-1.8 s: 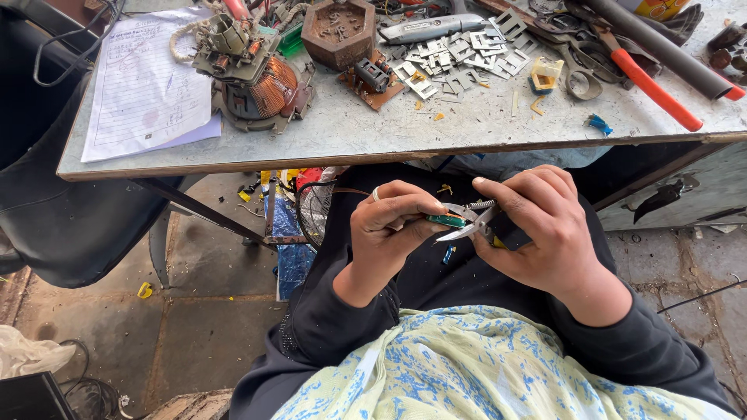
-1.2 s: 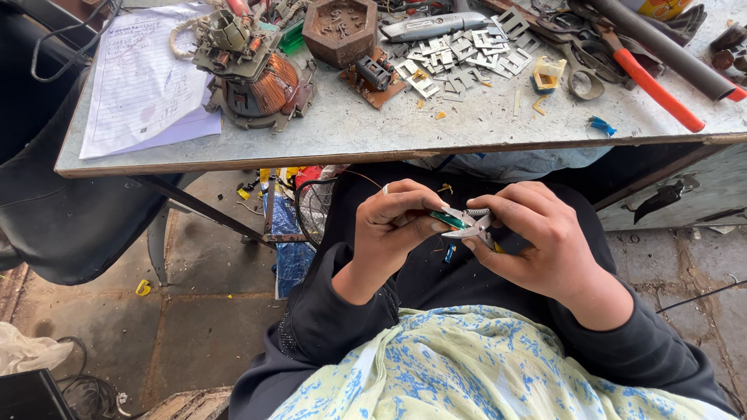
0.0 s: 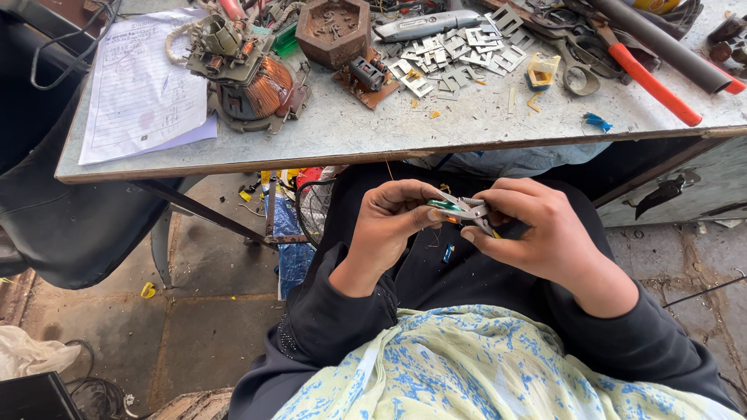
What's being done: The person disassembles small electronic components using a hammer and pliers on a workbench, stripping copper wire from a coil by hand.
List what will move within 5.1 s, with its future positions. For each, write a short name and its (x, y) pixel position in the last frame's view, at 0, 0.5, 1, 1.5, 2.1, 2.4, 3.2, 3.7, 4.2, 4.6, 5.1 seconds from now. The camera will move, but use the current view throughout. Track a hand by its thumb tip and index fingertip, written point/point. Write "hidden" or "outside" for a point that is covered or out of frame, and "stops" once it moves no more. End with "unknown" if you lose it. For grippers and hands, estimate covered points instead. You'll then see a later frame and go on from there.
pliers with red and yellow handles: (477, 213) (500, 134) (494, 103) stops
small copper coil with green tape: (445, 209) (437, 194) (446, 192) (440, 198) (461, 228) stops
left hand: (432, 211)/(435, 193) (424, 192)/(431, 179) (440, 200)/(440, 181) (438, 204)/(438, 185) (453, 233)/(457, 210) (459, 233)/(461, 212) (455, 230)/(464, 215) (453, 230)/(461, 206) (455, 234)/(465, 211) stops
right hand: (470, 234)/(475, 208) (485, 158)/(513, 114) (487, 162)/(503, 132) (416, 301)/(401, 286) (484, 232)/(487, 223) (483, 230)/(489, 225) (480, 231)/(486, 223) (484, 232)/(484, 217) (496, 222)/(499, 213) (483, 232)/(485, 220) (485, 240)/(485, 227)

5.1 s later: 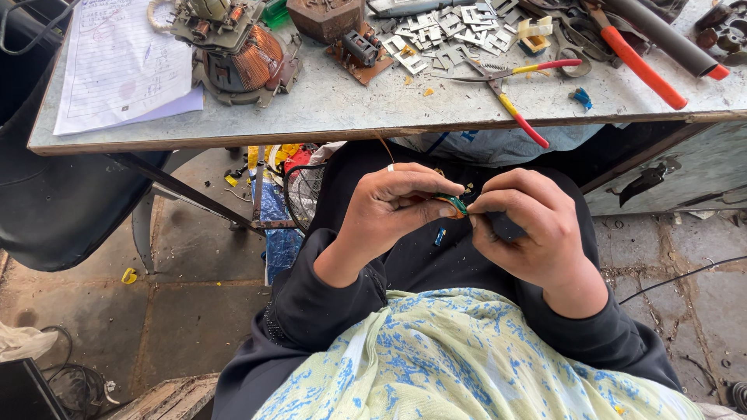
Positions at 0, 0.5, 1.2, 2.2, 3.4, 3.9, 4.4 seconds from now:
small copper coil with green tape: (454, 207) (454, 226) (468, 206) (498, 203) hidden hidden hidden
left hand: (448, 213)/(456, 190) (448, 225)/(461, 207) (465, 215)/(474, 192) (497, 211)/(510, 188) (646, 302)/(651, 287) (673, 307)/(668, 286) (471, 295)/(509, 274)
right hand: (476, 219)/(477, 205) (510, 184)/(517, 176) (479, 215)/(486, 200) (509, 212)/(519, 197) (558, 243)/(565, 233) (547, 216)/(553, 207) unknown

